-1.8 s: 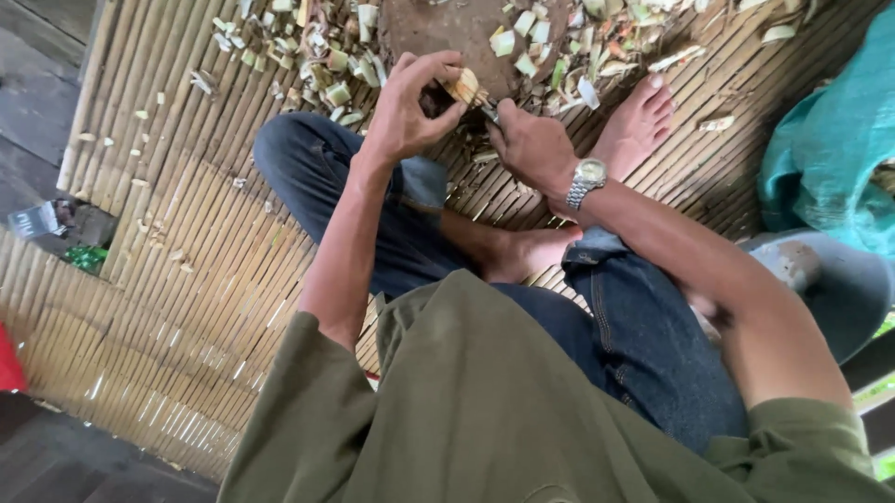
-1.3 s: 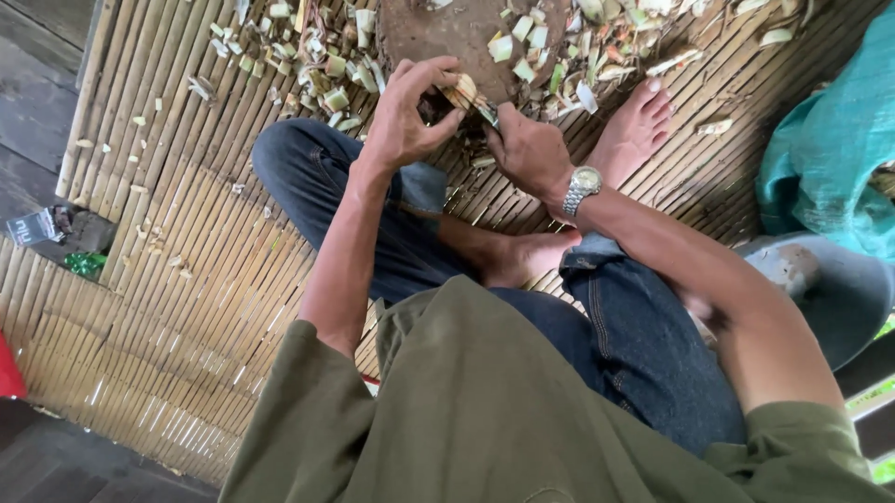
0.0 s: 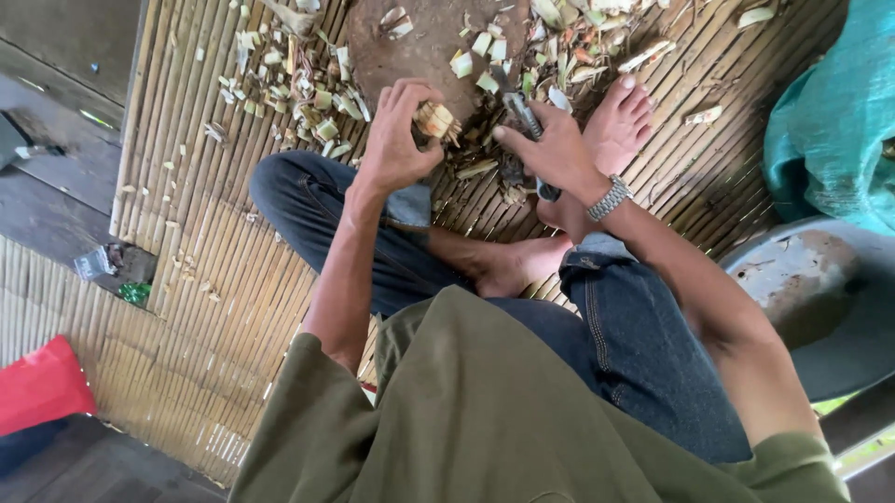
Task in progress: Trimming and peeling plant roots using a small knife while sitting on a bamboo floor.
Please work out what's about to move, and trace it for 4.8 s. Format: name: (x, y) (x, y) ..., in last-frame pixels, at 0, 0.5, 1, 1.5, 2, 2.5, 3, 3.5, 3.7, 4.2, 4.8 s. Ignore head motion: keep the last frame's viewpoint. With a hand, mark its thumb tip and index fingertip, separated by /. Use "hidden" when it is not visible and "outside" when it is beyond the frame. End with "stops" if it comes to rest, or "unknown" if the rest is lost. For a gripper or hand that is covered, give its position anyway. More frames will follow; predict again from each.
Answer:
silver utility knife: (524, 120) (583, 105) (632, 102) (585, 104) (481, 92) (498, 125) (504, 117) (599, 82) (793, 86) (782, 109) (753, 62)
thick orange-tan root chunk: (436, 122) (540, 91) (573, 78) (534, 94) (440, 107) (435, 111) (449, 101) (562, 70) (770, 54) hidden hidden
left hand: (431, 140)/(440, 101) (537, 130)/(541, 60) (570, 125)/(584, 44) (525, 135)/(547, 60) (445, 132)/(441, 86) (433, 98)/(433, 89) (441, 102)/(449, 81) (544, 93)/(554, 39) outside outside (688, 74)/outside
right hand: (504, 131)/(518, 133) (550, 112)/(553, 106) (616, 91)/(598, 101) (560, 112)/(557, 102) (461, 114)/(470, 119) (493, 130)/(502, 108) (496, 123)/(506, 102) (572, 73)/(578, 75) (765, 65)/(774, 55) (804, 73)/(785, 88) (733, 39)/(725, 58)

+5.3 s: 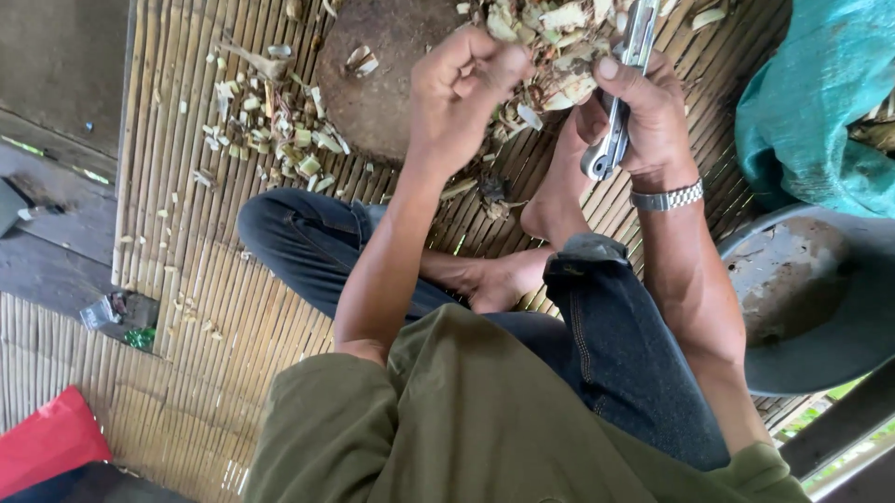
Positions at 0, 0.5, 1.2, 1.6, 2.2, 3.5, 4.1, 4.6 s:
silver utility knife: (625, 81) (470, 98) (443, 133) (433, 137) stops
pale root chunk with brown husk: (566, 87) (409, 102) (380, 124) stops
left hand: (524, 70)/(525, 62) (419, 111)/(412, 70) (372, 132)/(376, 101) (374, 125)/(378, 97) (372, 134)/(371, 96) (379, 119)/(381, 103) (378, 120)/(375, 116) (375, 120)/(380, 101)
right hand: (609, 70)/(608, 50) (439, 108)/(435, 84) (437, 140)/(438, 116) (431, 143)/(431, 120) (431, 139)/(435, 118) (425, 137)/(424, 117) (425, 135)/(425, 122) (425, 133)/(429, 127)

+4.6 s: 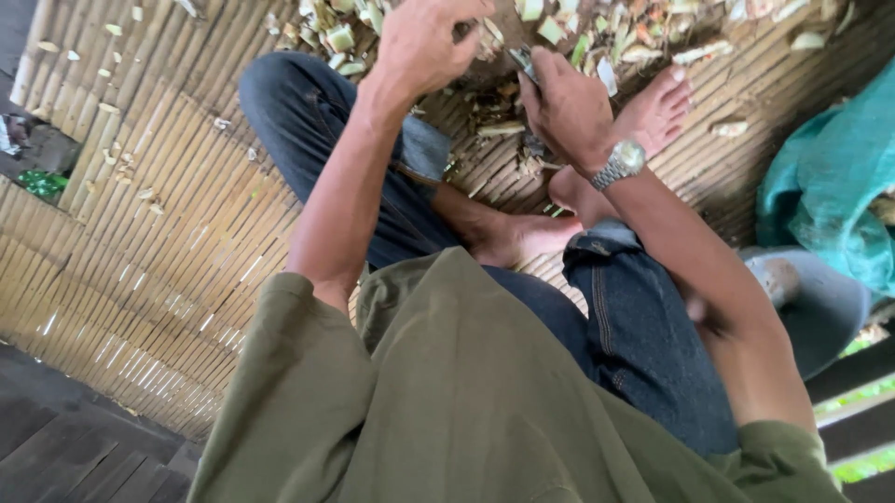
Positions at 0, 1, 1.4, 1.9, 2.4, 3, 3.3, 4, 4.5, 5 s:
silver utility knife: (526, 66) (531, 56) (546, 81) (538, 76) (563, 64) (627, 63) (605, 72) (884, 166) (689, 78) (674, 79)
pale root chunk with brown husk: (485, 38) (491, 30) (484, 37) (494, 30) (497, 40) (577, 49) (578, 56) hidden hidden hidden
left hand: (478, 23)/(493, 2) (480, 27)/(489, 3) (471, 27)/(492, 2) (490, 16)/outside (502, 42)/outside outside outside outside (609, 27)/outside (614, 58)/(628, 37)
right hand: (523, 64)/(531, 58) (534, 60)/(542, 58) (550, 88)/(566, 89) (539, 84)/(553, 74) (553, 70)/(554, 76) (602, 64)/(608, 54) (580, 72)/(594, 68) outside (670, 65)/(675, 55) (662, 65)/(651, 42)

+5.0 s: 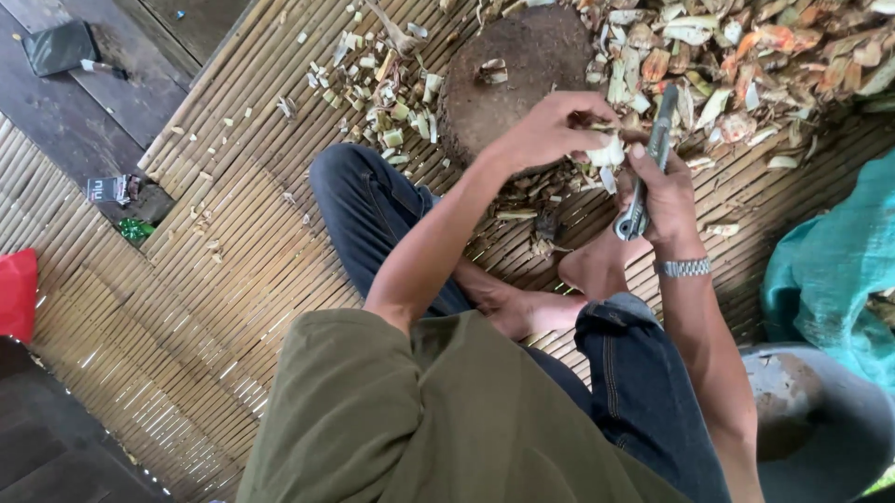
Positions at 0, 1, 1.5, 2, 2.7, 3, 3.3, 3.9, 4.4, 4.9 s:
silver utility knife: (650, 159) (615, 148) (615, 148) (825, 198) (719, 171) (698, 171) (679, 164) (563, 157) (551, 154) (553, 157)
white root piece: (606, 148) (561, 137) (561, 138) (859, 156) hidden hidden hidden hidden hidden hidden
slender greenish root piece: hidden hidden hidden hidden hidden (656, 119) (663, 119) (530, 124) (524, 126) (518, 120)
left hand: (599, 143)/(610, 128) (551, 129)/(560, 103) (552, 128)/(567, 107) (610, 96)/(614, 80) (638, 107)/(649, 99) (635, 118)/(650, 105) (645, 133)/(655, 119) (527, 127)/(523, 123) (527, 126)/(523, 124) (517, 124)/(506, 127)
right hand: (638, 149)/(630, 132) (616, 133)/(584, 130) (606, 139)/(592, 146) (820, 159)/(826, 162) (704, 154)/(707, 151) (684, 158)/(691, 153) (666, 148)/(664, 147) (556, 166)/(571, 117) (545, 160)/(554, 117) (550, 173)/(553, 130)

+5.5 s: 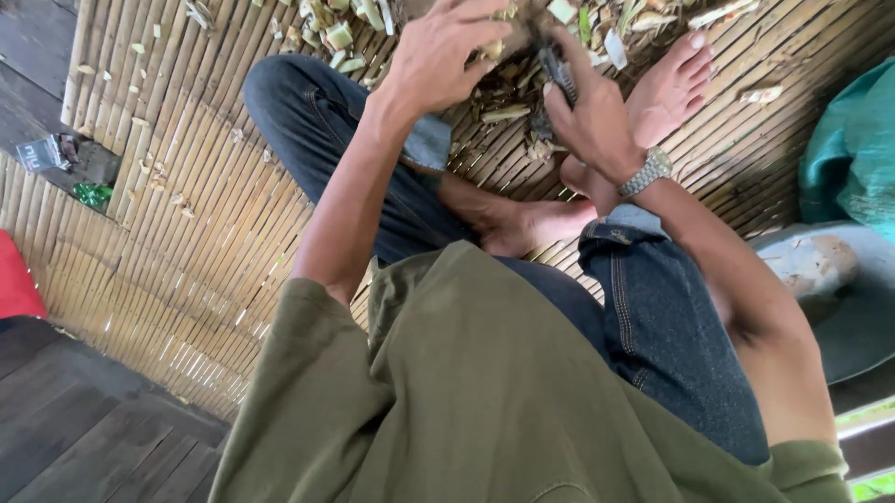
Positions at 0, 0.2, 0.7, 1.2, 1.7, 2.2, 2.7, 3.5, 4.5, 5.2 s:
silver utility knife: (557, 70) (577, 63) (557, 46) (560, 44) (562, 42) (569, 37) (574, 42) (549, 72) stops
slender greenish root piece: (492, 45) (497, 32) (501, 43) (503, 42) (505, 40) (507, 42) (515, 35) stops
left hand: (478, 58)/(506, 32) (501, 59)/(509, 8) (508, 62)/(501, 29) (499, 53)/(505, 32) (500, 54)/(502, 36) (503, 62)/(504, 35) (510, 45)/(514, 24) (505, 40)/(506, 21) (505, 43)/(503, 28) (505, 50)/(506, 33)
right hand: (555, 91)/(550, 28) (548, 70)/(566, 58) (518, 47)/(537, 31) (523, 47)/(538, 14) (520, 48)/(538, 13) (526, 47)/outside (529, 38)/outside (547, 79)/(564, 61) (545, 77)/(562, 75) (550, 81)/(565, 86)

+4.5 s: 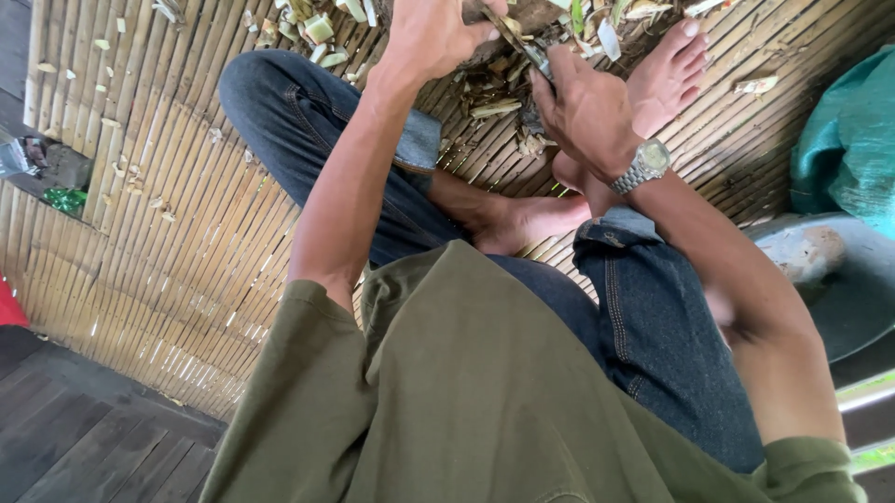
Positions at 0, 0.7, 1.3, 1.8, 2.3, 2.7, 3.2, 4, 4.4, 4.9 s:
silver utility knife: (540, 63) (539, 63) (542, 67) (650, 55) outside (800, 76) (769, 67) (525, 61) (503, 65) (505, 59)
slender greenish root piece: (503, 25) (505, 24) (508, 26) (615, 42) hidden hidden hidden hidden hidden hidden
small cream root stub: hidden hidden hidden hidden hidden hidden (692, 24) (465, 22) (464, 37) (469, 36)
left hand: (495, 31)/(492, 15) (495, 39)/(496, 20) (497, 39)/(499, 24) (588, 50)/(601, 29) unknown
right hand: (537, 66)/(555, 63) (542, 70)/(557, 75) (545, 79)/(561, 86) (649, 37)/(633, 48) outside (821, 38)/(826, 26) (755, 39)/(750, 2) (525, 66)/(527, 58) (506, 69)/(524, 72) (505, 67)/(525, 71)

